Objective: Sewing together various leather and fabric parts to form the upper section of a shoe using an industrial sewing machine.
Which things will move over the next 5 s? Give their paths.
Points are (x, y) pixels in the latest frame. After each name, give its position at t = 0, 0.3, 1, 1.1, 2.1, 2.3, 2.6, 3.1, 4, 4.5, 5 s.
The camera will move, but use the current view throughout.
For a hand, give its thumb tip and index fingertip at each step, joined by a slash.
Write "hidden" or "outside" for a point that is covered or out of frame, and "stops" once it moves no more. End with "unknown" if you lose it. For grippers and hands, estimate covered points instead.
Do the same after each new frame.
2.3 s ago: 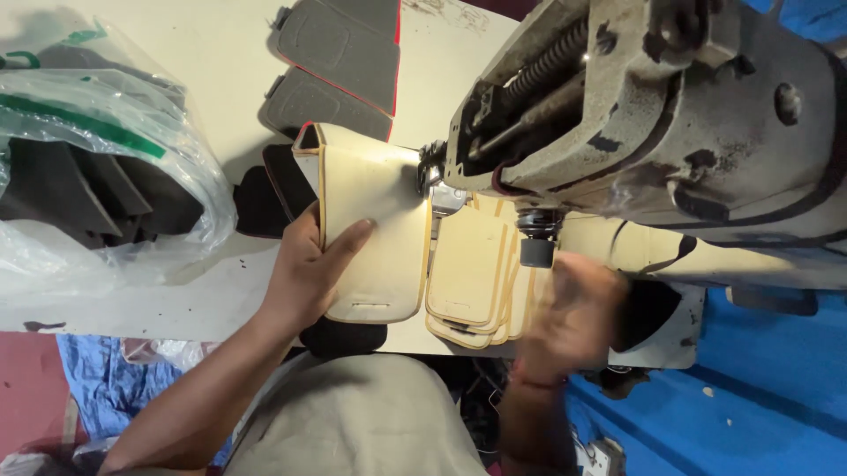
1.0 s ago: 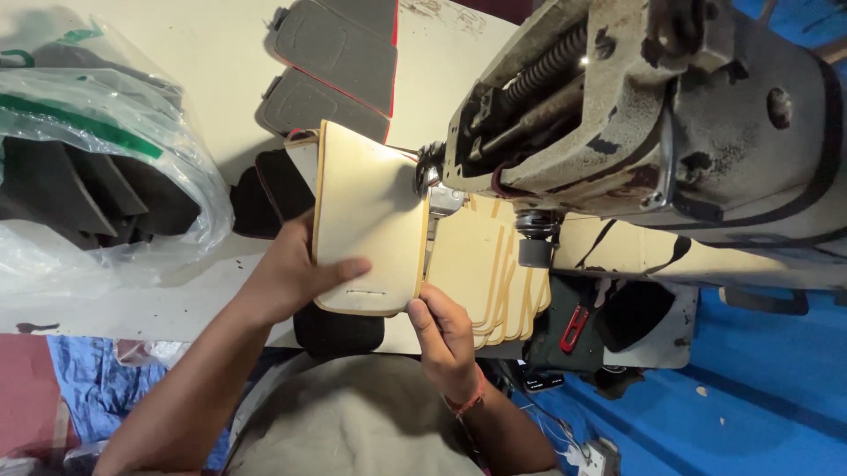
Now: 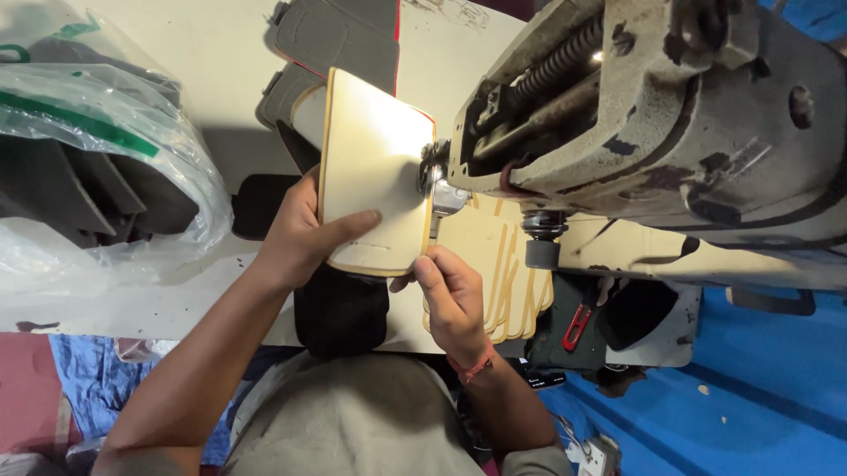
cream and black layered shoe tongue, joined to a chain of pieces: (376, 182) (379, 163) (363, 128) (355, 128) (327, 189) (329, 199) (333, 190) (333, 167) (342, 225) (356, 219) (379, 247)
left hand: (369, 219)/(366, 167) (374, 195)/(374, 149) (367, 164)/(356, 126) (366, 165)/(353, 129) (364, 222)/(357, 206) (369, 230)/(362, 217) (374, 221)/(365, 203) (374, 192)/(366, 177) (380, 241)/(426, 258) (351, 205)/(326, 133) (365, 216)/(359, 170)
right hand: (421, 263)/(399, 268) (427, 242)/(405, 252) (404, 287)/(388, 290) (404, 289)/(389, 293) (393, 303)/(385, 304) (391, 303)/(383, 304) (390, 303)/(382, 303) (391, 301)/(383, 302) (398, 305)/(390, 298) (410, 304)/(395, 288) (402, 329)/(386, 319)

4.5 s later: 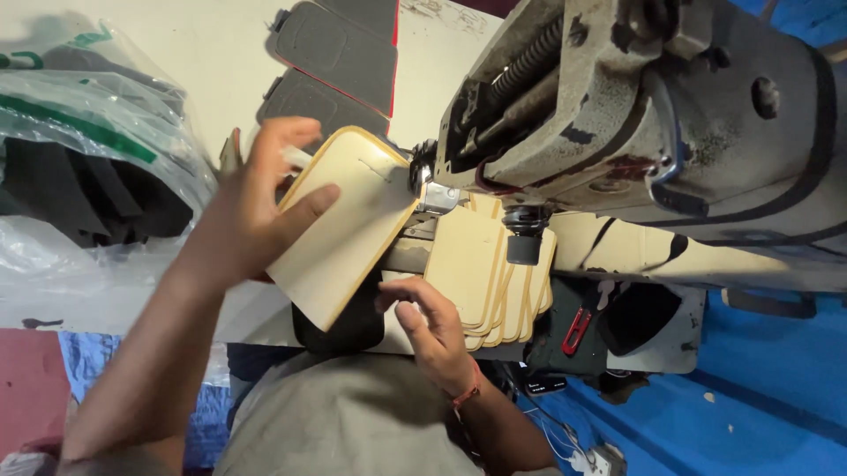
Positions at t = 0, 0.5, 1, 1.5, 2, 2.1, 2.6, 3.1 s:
cream and black layered shoe tongue, joined to a chain of pieces: (341, 222) (369, 251) (371, 248) (365, 219) (364, 188) (364, 180) (363, 136) (363, 95)
left hand: (336, 209)/(310, 139) (353, 220)/(349, 175) (358, 223)/(345, 177) (361, 263)/(331, 186) (360, 226)/(330, 161) (360, 219)/(330, 155) (360, 171)/(326, 107) (364, 134)/(328, 70)
right hand: (400, 307)/(386, 292) (391, 332)/(376, 322) (415, 332)/(390, 329) (415, 307)/(392, 313) (418, 274)/(400, 288) (417, 267)/(400, 282) (469, 277)/(466, 266) (697, 285)/(730, 285)

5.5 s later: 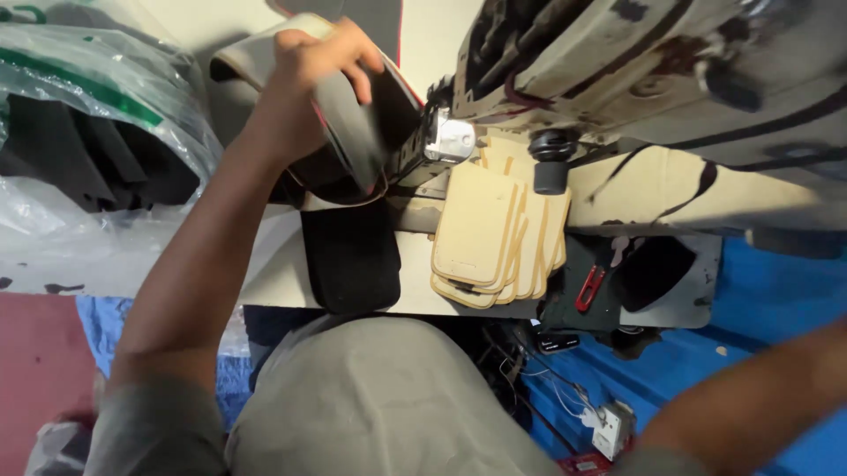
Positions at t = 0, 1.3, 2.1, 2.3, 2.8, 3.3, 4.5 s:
cream and black layered shoe tongue, joined to a chain of pieces: (357, 112) (309, 102) (268, 127) (259, 125) (313, 108) (222, 105) (222, 105)
red thread snips: (592, 287) (633, 285) (415, 226) (403, 205) (409, 230) (550, 363) (400, 247)
left hand: (361, 94)/(371, 86) (414, 79)/(428, 64) (395, 153)/(401, 132) (398, 150)/(396, 133) (373, 85)/(372, 49) (423, 152)/(425, 131) (378, 25)/(374, 29)

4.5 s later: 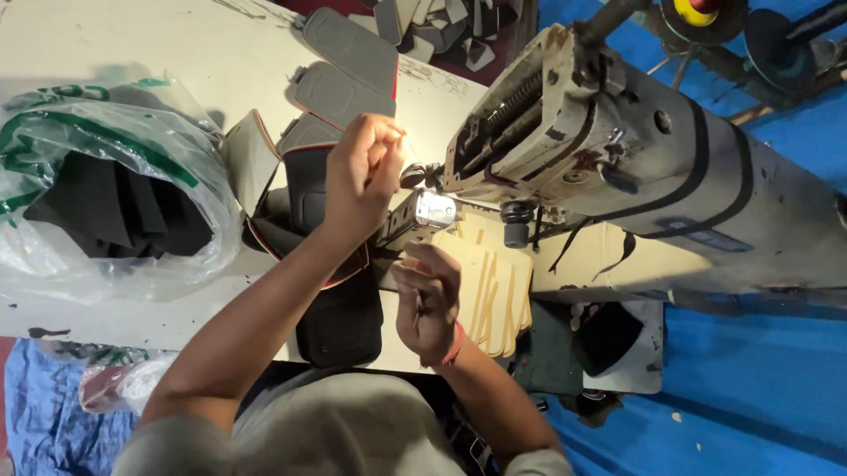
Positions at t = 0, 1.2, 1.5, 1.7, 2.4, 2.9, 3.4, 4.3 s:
red thread snips: (421, 288) hidden hidden (411, 274) hidden hidden (473, 300) (535, 275)
left hand: (402, 146)/(399, 148) (409, 128)/(415, 88) (400, 123)/(401, 98) (385, 122)/(383, 121) (407, 203)/(410, 180) (401, 189)/(392, 166) (427, 229)/(426, 227) (408, 208)/(407, 202)
right hand: (404, 271)/(399, 265) (409, 156)/(402, 146) (407, 171)/(399, 152) (413, 247)/(407, 217) (389, 232)/(379, 223) (418, 204)/(418, 169) (472, 278)/(476, 248) (505, 265)/(544, 180)

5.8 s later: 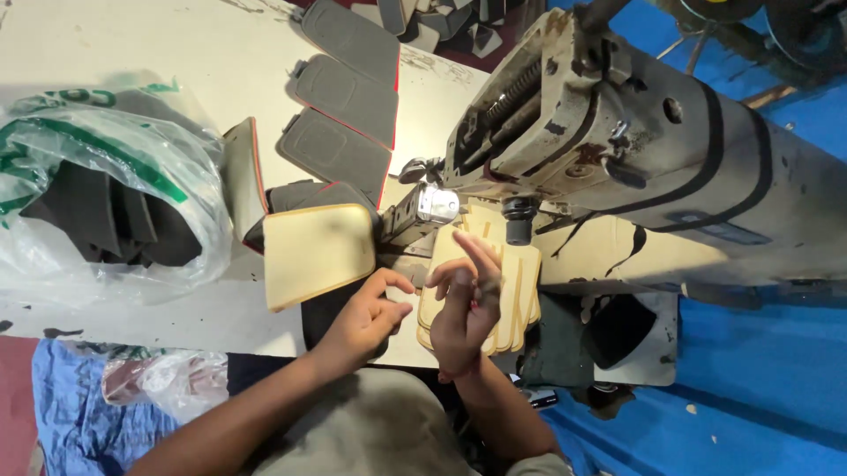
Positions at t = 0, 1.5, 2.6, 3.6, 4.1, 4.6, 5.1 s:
red thread snips: (466, 291) (404, 364) (474, 350) (454, 321) (453, 303) (443, 303) (500, 288)
left hand: (405, 305)/(408, 291) (392, 374)/(400, 365) (440, 348)/(450, 345) (419, 313)/(433, 294) (422, 209)/(421, 204) (415, 206)/(413, 200) (421, 204)/(420, 199)
right hand: (466, 271)/(466, 240) (434, 362)/(419, 366) (467, 355)/(467, 343) (449, 313)/(453, 307) (434, 294)/(437, 295) (426, 299)/(430, 292) (499, 275)/(484, 255)

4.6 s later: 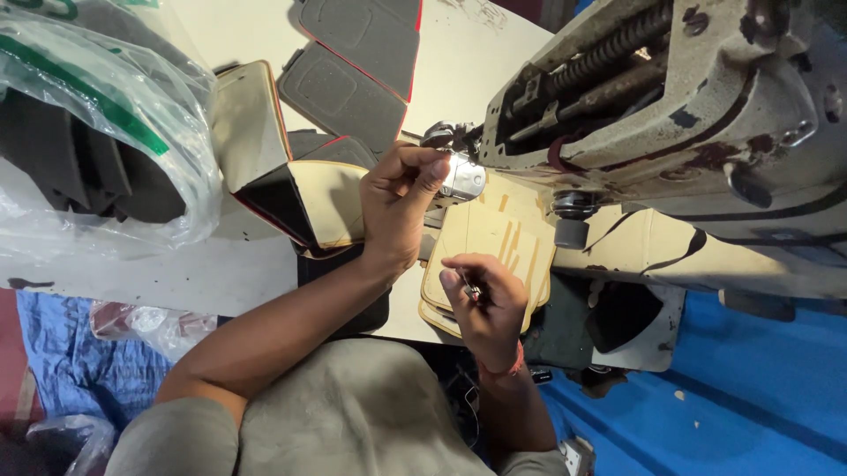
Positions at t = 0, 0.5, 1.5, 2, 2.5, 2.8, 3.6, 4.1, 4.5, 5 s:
cream and black layered shoe tongue, joined to a chain of pieces: (328, 202) (328, 202) (328, 202) (328, 202) (307, 178) (346, 135) (329, 170) stops
red thread snips: (471, 287) (546, 280) (496, 204) (435, 291) (583, 318) (608, 299) (586, 312) stops
cream shoe tongue piece with yellow edge: (466, 241) (466, 241) (466, 241) (466, 241) (466, 241) (466, 241) (475, 255) (495, 268) (522, 269) (542, 300)
black fabric shoe tongue piece: (357, 307) (357, 307) (357, 307) (357, 307) (357, 307) (357, 307) (357, 283) (351, 283) (399, 287) (413, 299)
left hand: (443, 168)/(441, 159) (451, 166)/(450, 159) (454, 164)/(455, 160) (443, 169)/(424, 136) (411, 166)/(425, 145) (444, 120)/(456, 103) (349, 291)/(317, 260) (351, 295)/(302, 239) (382, 317)/(362, 255) (395, 310)/(385, 288)
right hand: (447, 275)/(451, 267) (539, 259)/(521, 232) (466, 170)/(476, 161) (426, 295)/(421, 285) (558, 299)/(562, 294) (588, 293)/(620, 287) (460, 281)/(502, 264) (502, 300)/(499, 283) (530, 305)/(530, 290) (547, 331)/(553, 312)

